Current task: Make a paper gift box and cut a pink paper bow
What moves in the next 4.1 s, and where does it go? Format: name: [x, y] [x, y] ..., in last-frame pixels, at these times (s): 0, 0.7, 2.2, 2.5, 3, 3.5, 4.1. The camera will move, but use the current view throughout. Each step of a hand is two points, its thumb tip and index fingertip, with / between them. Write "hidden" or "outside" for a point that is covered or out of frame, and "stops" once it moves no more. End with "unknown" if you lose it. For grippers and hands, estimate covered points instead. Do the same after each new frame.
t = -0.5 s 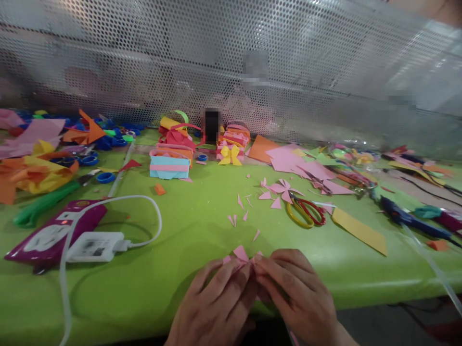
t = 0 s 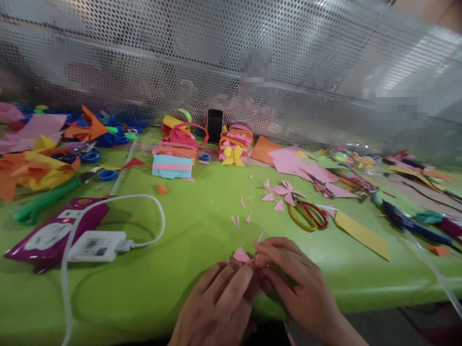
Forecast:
pink paper bow: [245, 259] [241, 257] [244, 259] [248, 264] [250, 254] [252, 273] [248, 263]
left hand: [258, 309]/[261, 278] [258, 309]/[263, 281] [258, 309]/[260, 280] [253, 299]/[259, 280] [233, 290]/[253, 265] [244, 280]/[255, 270] [231, 285]/[242, 269]
right hand: [266, 263]/[252, 245] [256, 255]/[243, 239] [258, 254]/[236, 225] [268, 243]/[259, 219] [341, 270]/[327, 246] [289, 312]/[293, 295] [266, 278]/[260, 256]

